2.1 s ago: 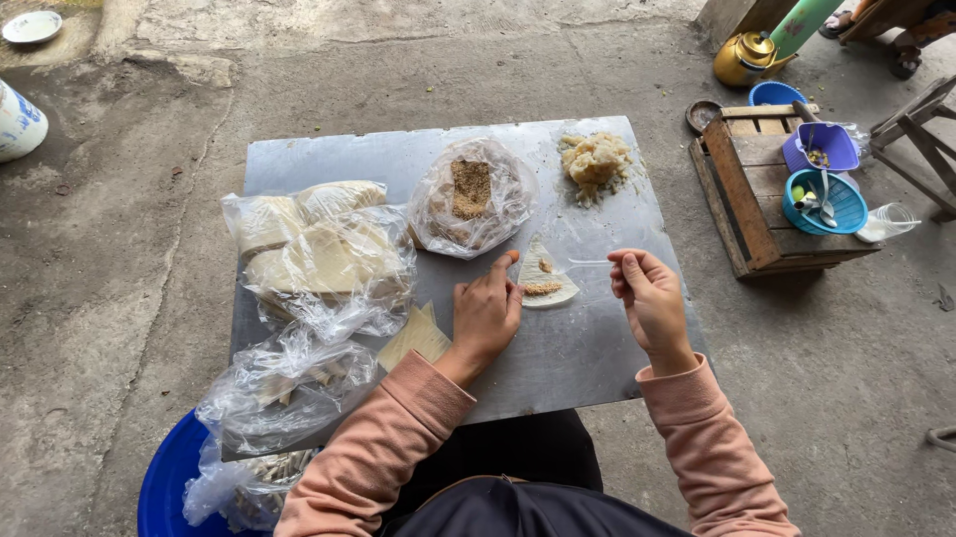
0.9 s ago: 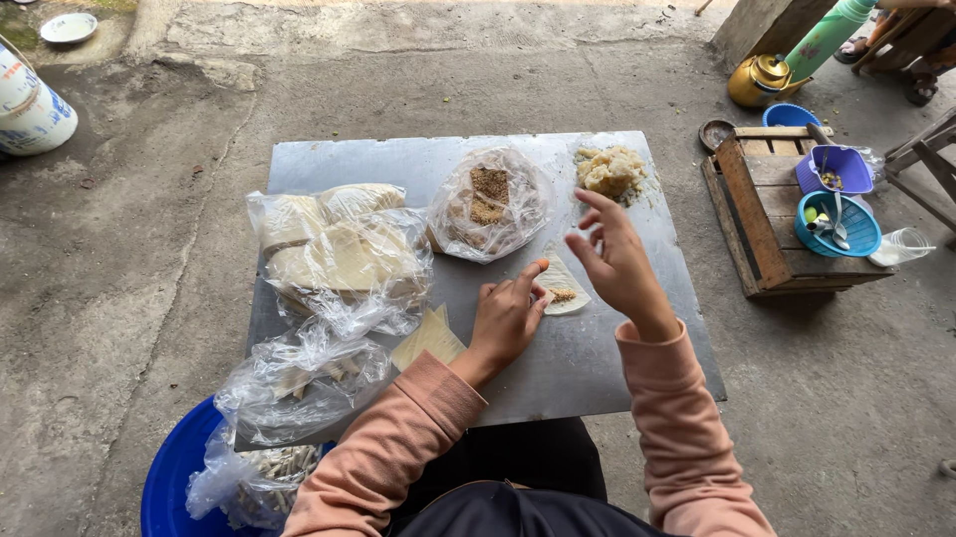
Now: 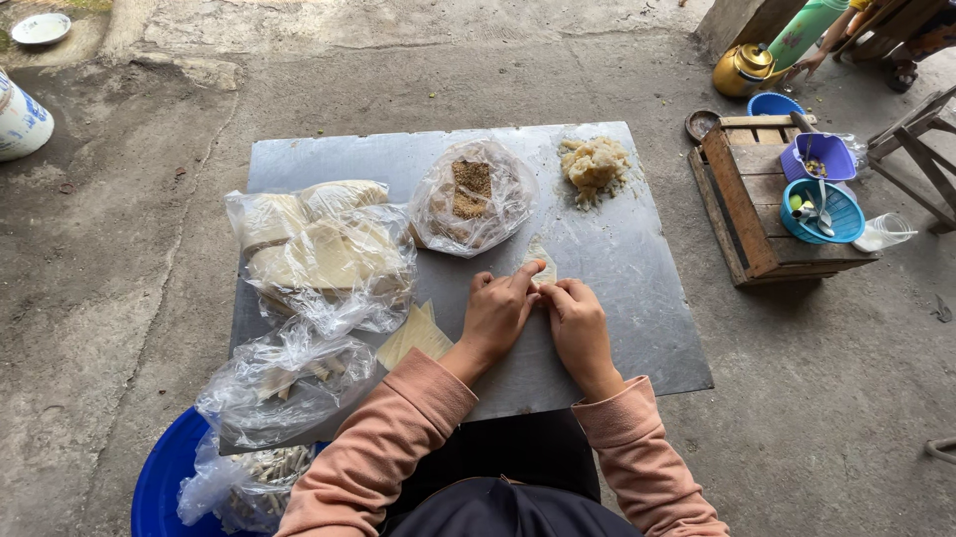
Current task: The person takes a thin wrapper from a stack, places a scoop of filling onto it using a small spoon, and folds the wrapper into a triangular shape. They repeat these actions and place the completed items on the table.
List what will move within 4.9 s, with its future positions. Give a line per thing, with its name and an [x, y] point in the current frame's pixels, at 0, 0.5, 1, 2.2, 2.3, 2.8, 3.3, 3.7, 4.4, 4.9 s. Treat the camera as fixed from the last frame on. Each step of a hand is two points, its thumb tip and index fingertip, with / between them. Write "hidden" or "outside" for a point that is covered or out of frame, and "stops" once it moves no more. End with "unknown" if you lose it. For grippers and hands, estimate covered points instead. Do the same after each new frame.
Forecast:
triangular wrapper with filling: [539, 273] [541, 271] [525, 266] [536, 257] [532, 253] [532, 253] [531, 257] [533, 254] [528, 232] [497, 277]
left hand: [539, 298]/[542, 262] [538, 292]/[544, 266] [532, 287]/[519, 253] [537, 270]/[531, 251] [535, 265]/[526, 244] [532, 264]/[530, 240] [523, 264]/[526, 231] [520, 269]/[526, 230] [428, 336]/[415, 299] [306, 400]/[238, 403]
right hand: [549, 298]/[543, 284] [547, 298]/[541, 288] [532, 286]/[546, 274] [545, 271]/[551, 266] [545, 266]/[551, 260] [543, 262]/[548, 254] [544, 262]/[546, 255] [553, 272]/[538, 248] [555, 247]/[529, 226] [502, 289]/[499, 274]

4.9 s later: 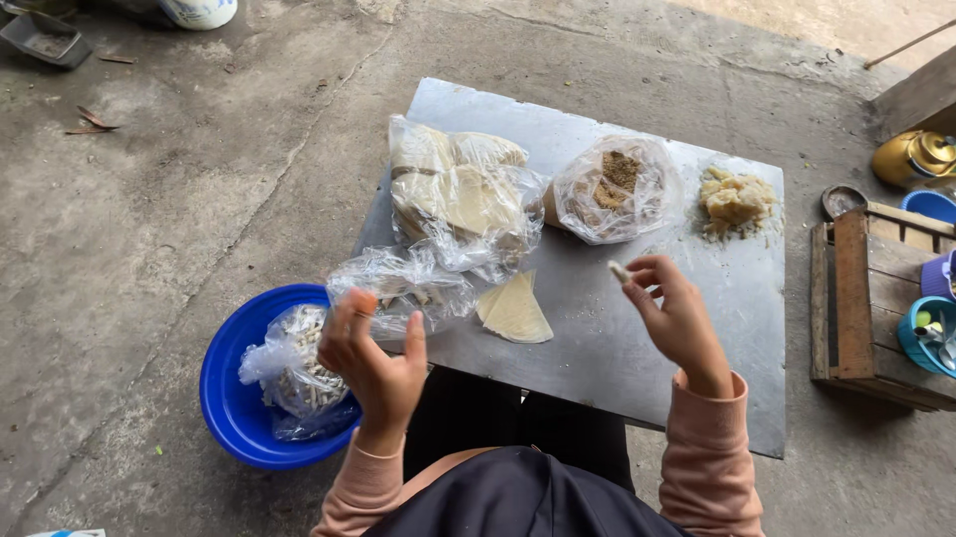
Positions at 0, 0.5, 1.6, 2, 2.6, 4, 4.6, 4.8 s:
triangular wrapper with filling: [618, 272] [399, 289] hidden hidden hidden hidden hidden hidden
small stack of triangular wrappers: [515, 310] [515, 310] [515, 310] [515, 310] [542, 320] [584, 336] stops
thin triangular wrapper: hidden hidden [659, 299] [680, 256] [670, 265] stops
thin triangular wrapper: hidden hidden hidden hidden hidden [720, 253] [664, 274] [665, 274]
left hand: [423, 317]/[377, 296] [365, 261]/[339, 201] [513, 323]/[481, 275] [504, 317]/[478, 270] [538, 320]/[514, 276] [575, 332]/[557, 292] stops
right hand: [620, 284]/[622, 269] [417, 314]/[411, 295] [681, 293]/[679, 282] [690, 277]/[676, 263] [651, 293]/[656, 272] [705, 268]/[706, 256] [665, 286]/[659, 275] [665, 286]/[657, 275]

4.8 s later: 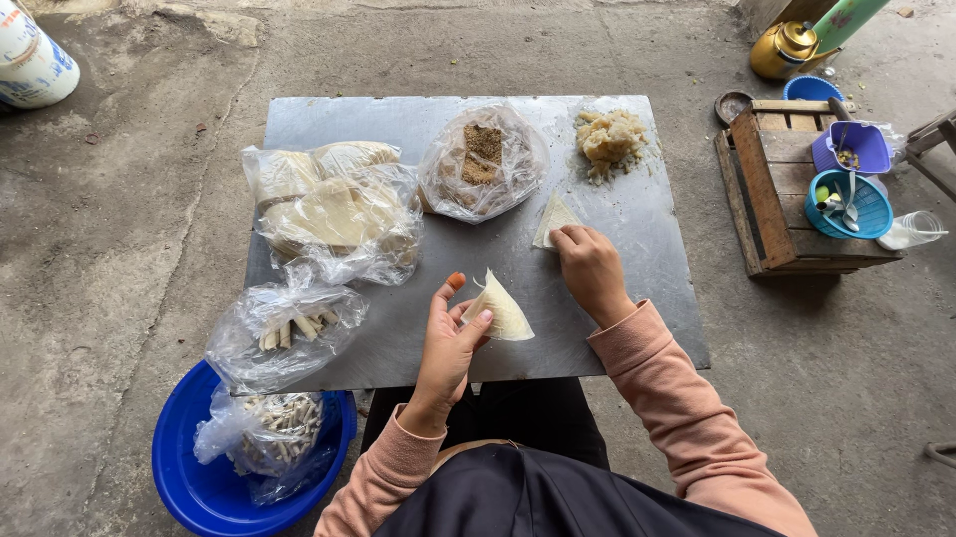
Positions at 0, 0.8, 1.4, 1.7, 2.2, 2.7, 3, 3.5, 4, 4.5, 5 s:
small stack of triangular wrappers: [500, 312] [500, 312] [504, 311] [510, 300] [520, 289] [506, 299] [500, 299] [506, 302] stops
thin triangular wrapper: hidden hidden hidden hidden hidden [604, 226] [560, 234] [561, 234] [570, 244] stops
left hand: [487, 313]/[462, 278] [487, 315]/[462, 279] [488, 308]/[469, 277] [478, 293]/[474, 270] [515, 302]/[493, 268] [492, 298]/[477, 267] [484, 300]/[469, 269] [491, 301]/[476, 270] [498, 297]/[482, 265] [511, 301]/[487, 265] [509, 300]/[486, 267]
right hand: [563, 243]/[554, 233] [561, 236]/[553, 226] [547, 248]/[548, 224] [514, 324]/[514, 287] [535, 310]/[537, 304] [602, 234]/[594, 220] [577, 246]/[560, 229] [563, 254]/[553, 238] [552, 262]/[551, 237] [530, 300]/[524, 294] [525, 308]/[523, 302]

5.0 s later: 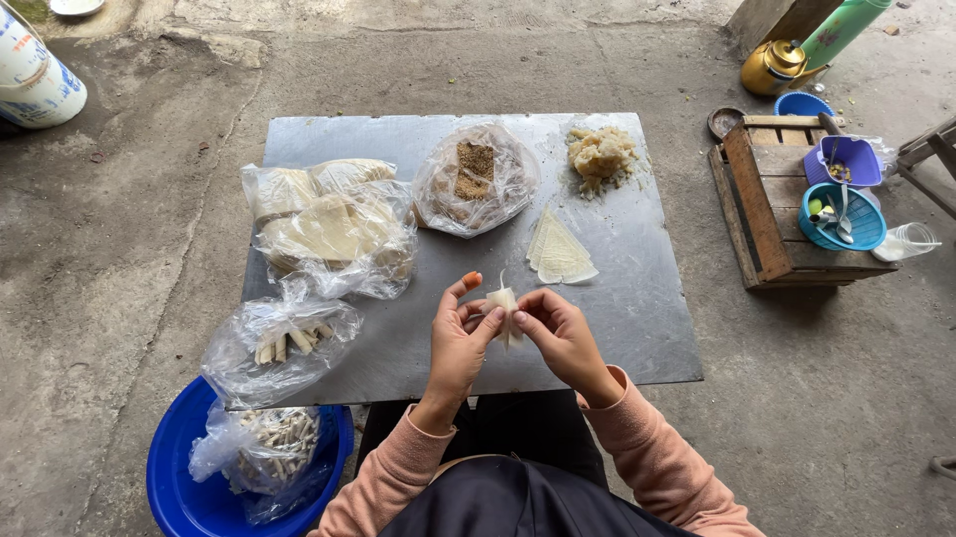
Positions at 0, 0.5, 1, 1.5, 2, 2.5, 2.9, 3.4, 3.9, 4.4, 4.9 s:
small stack of triangular wrappers: [505, 312] [489, 310] [498, 314] [504, 316] [489, 309] [488, 308] [497, 310] [549, 298] [564, 277] stops
thin triangular wrapper: hidden [573, 234] [561, 253] [560, 260] [560, 260] hidden hidden hidden hidden hidden hidden
thin triangular wrapper: hidden hidden hidden hidden [524, 307] [558, 266] [559, 265] [560, 256] hidden hidden hidden
left hand: [502, 310]/[479, 277] [482, 308]/[466, 281] [485, 310]/[471, 282] [494, 313]/[477, 282] [489, 307]/[480, 282] [474, 306]/[465, 281] [482, 306]/[473, 281] [542, 293]/[524, 255] [556, 282]/[539, 241] [552, 289]/[534, 248] [538, 290]/[540, 250]
right hand: [518, 318]/[515, 312] [583, 249]/[577, 238] [569, 270]/[552, 263] [538, 302]/[541, 268] [541, 295]/[531, 289] [575, 279]/[560, 266] [562, 291]/[552, 273] [572, 279]/[561, 271] [573, 258]/[578, 249] [577, 260]/[581, 249] [568, 298]/[571, 276]

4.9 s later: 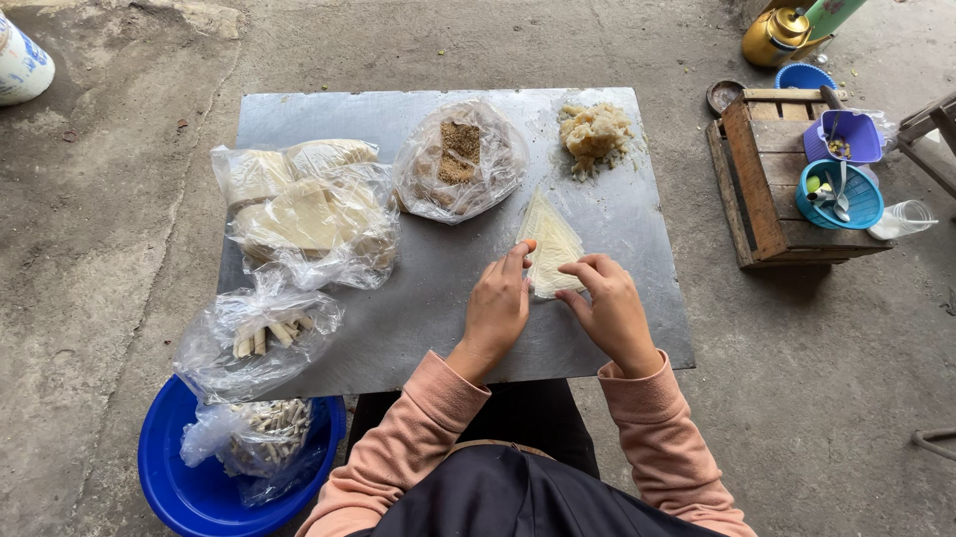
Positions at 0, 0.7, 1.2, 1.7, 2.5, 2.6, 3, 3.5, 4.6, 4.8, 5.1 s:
thin triangular wrapper: hidden hidden hidden hidden hidden hidden [563, 278] [591, 286] [566, 281] stops
left hand: [528, 282]/[530, 242] [535, 283]/[544, 248] [537, 285]/[544, 252] [536, 287]/[543, 254] [535, 287]/[542, 251] [535, 287]/[542, 251] [528, 288]/[541, 252] [543, 295]/[546, 260] [563, 326]/[551, 269] [565, 309]/[549, 261] [549, 289]/[538, 249]
right hand: [559, 291]/[562, 268] [553, 292]/[555, 287] [582, 284]/[588, 272] [587, 284]/[592, 287] [590, 285]/[592, 285] [591, 285]/[592, 284] [587, 286]/[591, 285] [617, 267]/[617, 264] [573, 295]/[576, 292] [569, 294]/[567, 286] [567, 307]/[573, 280]

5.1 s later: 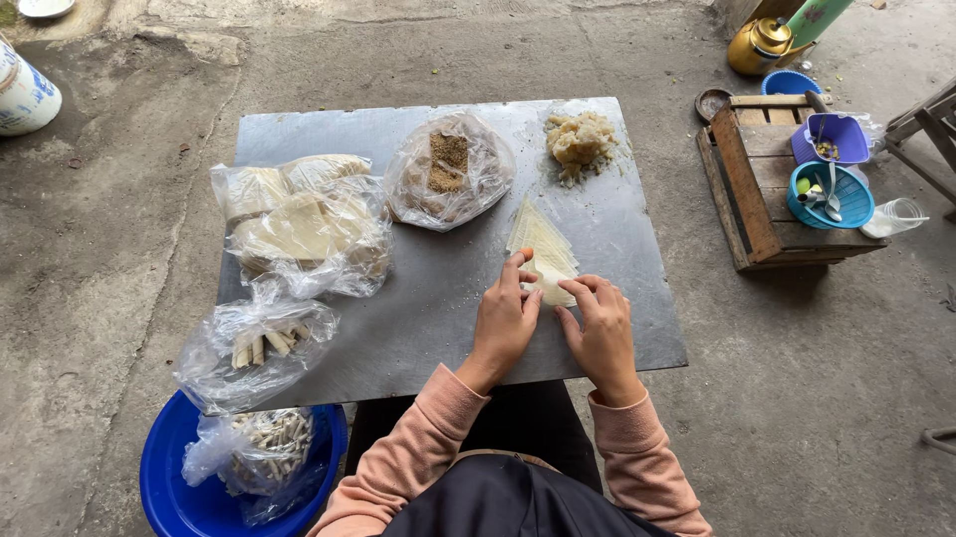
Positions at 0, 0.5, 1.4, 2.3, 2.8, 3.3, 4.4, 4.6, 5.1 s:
thin triangular wrapper: [550, 279] [561, 233] [548, 270] [559, 278] stops
left hand: [540, 290]/[528, 251] [562, 236]/[548, 191] [536, 289]/[526, 253] [534, 290]/[521, 253] [533, 293]/[518, 250] [548, 266]/[508, 221] [550, 259]/[507, 215] stops
right hand: [558, 307]/[563, 281] [586, 251]/[584, 239] [575, 278]/[561, 270] [620, 239]/[589, 210] [574, 181]/[560, 170] [591, 245]/[561, 236] [586, 221]/[539, 238] [579, 208]/[532, 219] [589, 175]/[535, 166]

